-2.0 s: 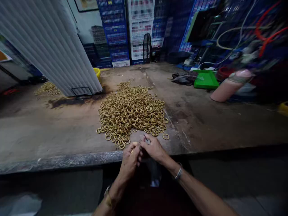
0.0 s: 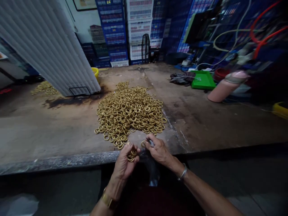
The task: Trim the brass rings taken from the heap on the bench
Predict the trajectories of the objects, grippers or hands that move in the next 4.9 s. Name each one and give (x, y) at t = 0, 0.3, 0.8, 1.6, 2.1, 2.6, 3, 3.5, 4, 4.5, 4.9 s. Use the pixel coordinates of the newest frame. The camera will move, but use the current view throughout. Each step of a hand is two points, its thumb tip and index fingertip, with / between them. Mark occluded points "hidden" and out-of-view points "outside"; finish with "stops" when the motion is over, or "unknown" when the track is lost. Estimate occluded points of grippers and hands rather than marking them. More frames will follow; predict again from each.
small cutting pliers: (150, 142) (143, 143) (143, 142) (139, 149) (131, 132) (134, 129) (149, 132) (149, 138) (145, 139) (142, 147) (140, 144)
bunch of brass rings: (131, 155) (127, 150) (129, 151) (128, 153) hidden hidden hidden hidden hidden hidden hidden
brass ring: (144, 144) (135, 146) (135, 147) (133, 149) hidden hidden hidden hidden hidden hidden hidden
brass ring: hidden hidden hidden hidden hidden hidden (140, 138) (139, 145) (137, 147) (135, 145) (135, 148)
left hand: (133, 144)/(133, 146) (133, 145)/(135, 148) (135, 145)/(135, 151) (134, 148)/(134, 155) (144, 170)/(142, 177) (146, 174)/(146, 172) (135, 149)/(136, 141) (136, 147)/(140, 146) (138, 147)/(139, 151) (135, 145)/(136, 150) (135, 149)/(138, 154)
right hand: (145, 142)/(145, 142) (137, 143)/(137, 144) (137, 142)/(138, 145) (142, 148)/(139, 147) (129, 133)/(130, 132) (132, 129)/(133, 133) (142, 139)/(146, 140) (141, 142)/(144, 144) (139, 142)/(141, 145) (142, 148)/(140, 151) (144, 146)/(141, 145)

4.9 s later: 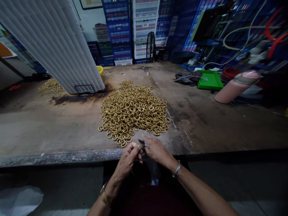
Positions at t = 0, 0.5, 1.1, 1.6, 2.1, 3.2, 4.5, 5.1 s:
small cutting pliers: (143, 143) (132, 131) (142, 139) (145, 136) (142, 142) (138, 131) (152, 126) (147, 132)
brass ring: (139, 147) (131, 153) hidden hidden hidden hidden hidden hidden
left hand: (139, 148)/(142, 153) (131, 147)/(133, 146) (133, 138)/(134, 140) (135, 140)/(137, 147) (135, 139)/(136, 145) (134, 144)/(135, 149) (140, 132)/(140, 131) (141, 136)/(141, 139)
right hand: (147, 145)/(144, 144) (135, 133)/(134, 132) (140, 139)/(137, 139) (138, 137)/(139, 140) (142, 143)/(141, 145) (141, 133)/(138, 131) (144, 128)/(144, 129) (142, 132)/(142, 136)

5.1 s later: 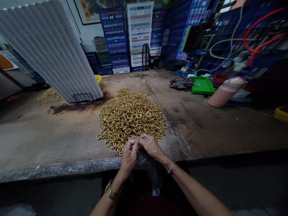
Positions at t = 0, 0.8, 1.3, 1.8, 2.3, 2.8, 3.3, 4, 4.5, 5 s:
small cutting pliers: (145, 139) (141, 146) (142, 136) (142, 128) (148, 131) (147, 137) (146, 133) (142, 143) (148, 137) (141, 139)
brass ring: hidden hidden hidden hidden (141, 132) (139, 136) (138, 137) (137, 142) (132, 143) hidden
left hand: (138, 143)/(139, 147) (137, 143)/(137, 148) (134, 146)/(135, 151) (130, 141)/(132, 142) (133, 137)/(134, 135) (135, 134)/(136, 133) (138, 132)/(140, 132) (138, 135)/(139, 135) (133, 137)/(134, 136) (133, 142)/(133, 143)
right hand: (139, 139)/(139, 143) (144, 148)/(141, 148) (145, 139)/(142, 135) (144, 129)/(143, 129) (143, 132)/(144, 135) (140, 138)/(139, 136) (139, 136)/(139, 137) (146, 144)/(142, 145) (148, 139)/(145, 139) (144, 141)/(142, 139)

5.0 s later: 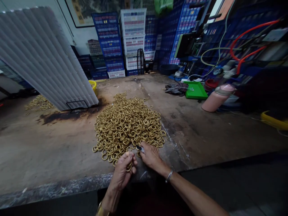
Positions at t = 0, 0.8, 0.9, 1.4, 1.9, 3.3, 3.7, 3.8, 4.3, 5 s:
small cutting pliers: (140, 149) (147, 145) (147, 145) (147, 148) (140, 154) (145, 148) (147, 147) (147, 147) (146, 148) (141, 153)
left hand: (132, 155)/(132, 155) (138, 152)/(139, 154) (137, 152)/(139, 156) (136, 152)/(137, 156) (136, 151)/(136, 156) (132, 155)/(131, 154) (137, 156)/(138, 153) (137, 156)/(138, 154) (137, 155)/(137, 161) (135, 156)/(135, 162)
right hand: (143, 151)/(141, 148) (139, 148)/(140, 150) (139, 148)/(140, 150) (142, 148)/(141, 152) (143, 155)/(140, 156) (141, 151)/(141, 152) stops

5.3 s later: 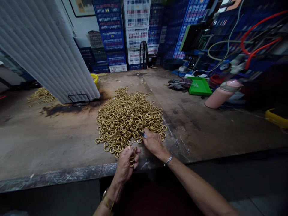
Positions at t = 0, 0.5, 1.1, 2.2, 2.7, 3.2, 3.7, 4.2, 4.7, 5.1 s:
small cutting pliers: (144, 135) (145, 133) (148, 139) (147, 137) (141, 145) (146, 139) (144, 141) (142, 143) (143, 141) (145, 144)
brass ring: hidden hidden hidden hidden hidden (138, 144) (135, 144) (135, 145) (136, 149) (134, 149)
left hand: (132, 147)/(134, 151) (132, 147)/(132, 151) (137, 140)/(138, 139) (136, 144)/(137, 147) (136, 143)/(136, 148) (132, 145)/(133, 148) (131, 143)/(131, 148) (134, 144)/(133, 148) (137, 148)/(136, 151) (135, 148)/(133, 152)
right hand: (145, 137)/(144, 135) (145, 133)/(144, 136) (143, 141)/(143, 144) (141, 138)/(142, 142) (142, 146)/(140, 148) (140, 141)/(140, 145) (138, 142)/(139, 144) (136, 144)/(137, 145) (137, 143)/(138, 147) (140, 144)/(142, 149)

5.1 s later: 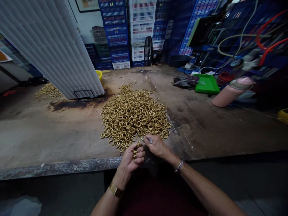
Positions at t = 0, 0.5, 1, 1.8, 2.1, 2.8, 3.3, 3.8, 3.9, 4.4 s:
small cutting pliers: (149, 140) (147, 140) (142, 129) (156, 131) (154, 132) (153, 135) (151, 135) (151, 136) (153, 134) (147, 144)
brass ring: (138, 145) (140, 148) (140, 150) hidden hidden hidden hidden hidden hidden hidden
brass ring: hidden hidden hidden (147, 137) (145, 141) (143, 140) stops
left hand: (139, 143)/(138, 147) (140, 146)/(139, 150) (139, 150)/(138, 150) (139, 137)/(139, 136) (142, 138)/(143, 140) (141, 138)/(140, 137) (144, 142)/(145, 143) (144, 141)/(143, 145) stops
right hand: (144, 140)/(146, 145) (149, 142)/(147, 142) (144, 130)/(145, 130) (149, 135)/(150, 138) (147, 138)/(148, 140) (145, 137)/(146, 140) (142, 137)/(146, 141) (144, 137)/(146, 141) (146, 137)/(147, 141) (148, 145)/(146, 147)

